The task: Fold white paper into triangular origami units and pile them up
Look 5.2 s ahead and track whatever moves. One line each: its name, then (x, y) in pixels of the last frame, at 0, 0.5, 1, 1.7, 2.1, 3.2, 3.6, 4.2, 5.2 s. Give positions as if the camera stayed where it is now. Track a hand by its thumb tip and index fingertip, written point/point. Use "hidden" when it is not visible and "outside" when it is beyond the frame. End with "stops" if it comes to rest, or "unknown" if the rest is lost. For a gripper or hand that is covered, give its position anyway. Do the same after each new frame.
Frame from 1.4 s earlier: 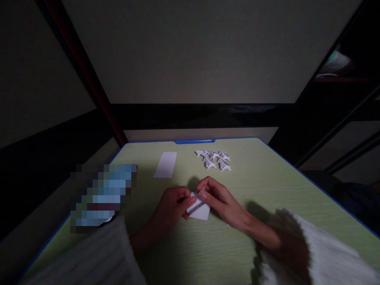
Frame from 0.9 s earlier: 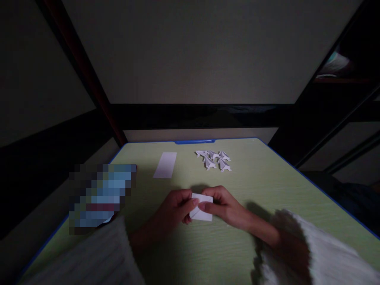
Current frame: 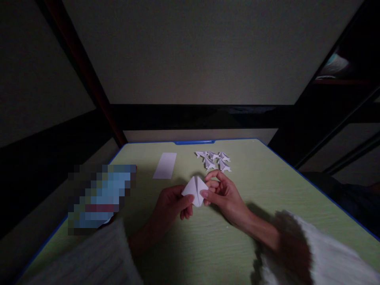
partly folded white origami paper: (196, 191) (191, 198) (191, 197) (194, 201) (197, 206) (195, 204) (194, 204) (195, 207) (201, 204)
left hand: (195, 196)/(190, 205) (193, 194)/(190, 198) (197, 197)/(196, 193) (198, 200)/(197, 201) (200, 203)/(200, 209) (199, 199)/(200, 209) (199, 199)/(200, 207) (200, 202)/(198, 213) (205, 210)/(205, 211)
right hand: (201, 194)/(206, 183) (194, 210)/(197, 188) (198, 200)/(197, 192) (199, 199)/(201, 202) (200, 195)/(207, 200) (199, 193)/(203, 197) (198, 193)/(203, 203) (198, 195)/(205, 206) (199, 198)/(207, 205)

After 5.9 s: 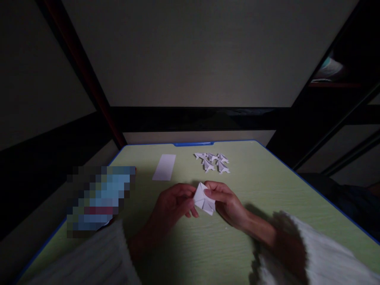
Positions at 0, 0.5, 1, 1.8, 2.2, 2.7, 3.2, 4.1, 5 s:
partly folded white origami paper: (204, 199) (205, 202) (198, 203) (197, 206) (197, 206) (200, 206) (199, 210) (200, 210) (199, 213)
left hand: (197, 201)/(196, 194) (195, 206)/(199, 202) (193, 199)/(190, 201) (192, 198)/(187, 199) (193, 199)/(188, 200) (195, 198)/(191, 208) (195, 197)/(187, 209) (195, 195)/(192, 218) (200, 202)/(195, 217)
right hand: (204, 191)/(209, 200) (201, 194)/(204, 201) (196, 197)/(200, 205) (194, 199)/(199, 207) (192, 204)/(198, 210) (194, 203)/(200, 209) (194, 207)/(201, 213) (195, 206)/(202, 212) (195, 211)/(200, 214)

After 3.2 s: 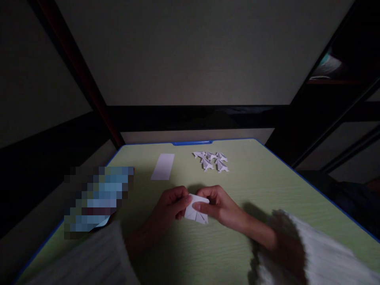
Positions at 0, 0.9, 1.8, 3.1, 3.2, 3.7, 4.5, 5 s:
partly folded white origami paper: (197, 209) (199, 209) (198, 213) (192, 197) (192, 198) (196, 197) (199, 201) (201, 203)
left hand: (194, 197)/(185, 208) (194, 194)/(191, 217) (198, 202)/(194, 217) (194, 196)/(193, 203) (195, 197)/(193, 204) (193, 193)/(190, 207) (193, 196)/(191, 211) (196, 199)/(190, 215)
right hand: (192, 207)/(200, 212) (193, 206)/(200, 211) (194, 210)/(199, 213) (193, 202)/(198, 196) (192, 204)/(198, 200) (194, 203)/(197, 205) (195, 204)/(192, 208) (194, 207)/(195, 214)

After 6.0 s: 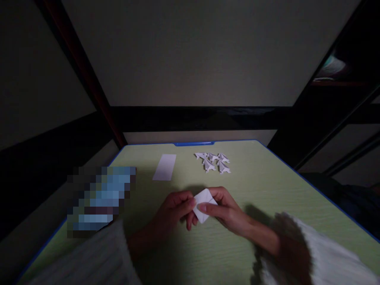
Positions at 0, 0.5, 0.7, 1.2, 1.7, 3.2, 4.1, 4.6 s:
partly folded white origami paper: (204, 205) (196, 192) (193, 196) (191, 199) (190, 201) (191, 205) stops
left hand: (198, 199)/(193, 216) (193, 191)/(189, 202) (195, 195)/(195, 200) (197, 196)/(196, 201) (196, 197)/(197, 202) (196, 201)/(195, 209) stops
right hand: (199, 208)/(197, 217) (201, 195)/(205, 183) (198, 198)/(203, 189) (198, 199)/(197, 193) (197, 203)/(197, 196) (196, 203)/(198, 199) (198, 197)/(201, 200) (197, 195)/(201, 201)

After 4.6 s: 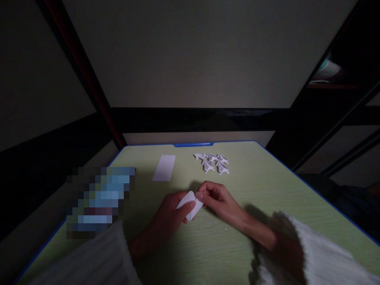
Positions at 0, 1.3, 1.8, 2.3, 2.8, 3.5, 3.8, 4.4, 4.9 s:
partly folded white origami paper: (191, 206) (193, 215) (193, 211) (192, 203) (190, 195) (189, 197) (189, 198) stops
left hand: (196, 202)/(195, 211) (202, 212)/(200, 220) (200, 209)/(202, 219) (198, 202)/(197, 207) (196, 197)/(198, 198) (195, 198)/(198, 200) (196, 199)/(197, 202) stops
right hand: (196, 195)/(200, 201) (197, 206)/(205, 216) (200, 202)/(206, 220) (199, 194)/(205, 209) (195, 204)/(202, 195) (198, 201)/(196, 202) stops

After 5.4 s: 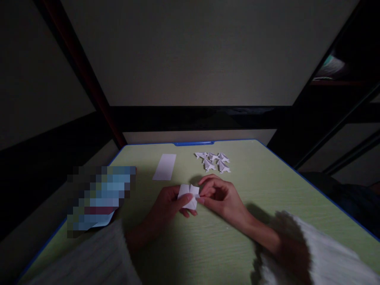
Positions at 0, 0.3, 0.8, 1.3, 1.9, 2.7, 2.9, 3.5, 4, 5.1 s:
partly folded white origami paper: (189, 196) (189, 197) (189, 197) (189, 199) (192, 199) (193, 201) (194, 203) (196, 212) (195, 207) (193, 191)
left hand: (196, 195)/(196, 201) (195, 194)/(197, 200) (196, 195)/(196, 201) (196, 198)/(197, 206) (197, 200)/(196, 202) (199, 201)/(199, 205) (200, 203)/(200, 206) (201, 213)/(199, 215) (202, 209)/(200, 213) (193, 193)/(194, 194)
right hand: (199, 201)/(202, 199) (199, 198)/(204, 203) (199, 197)/(204, 202) (196, 202)/(202, 205) (196, 202)/(203, 206) (201, 200)/(202, 208) (198, 204)/(203, 210) (196, 203)/(205, 216) (196, 211)/(202, 215) (194, 202)/(206, 206)

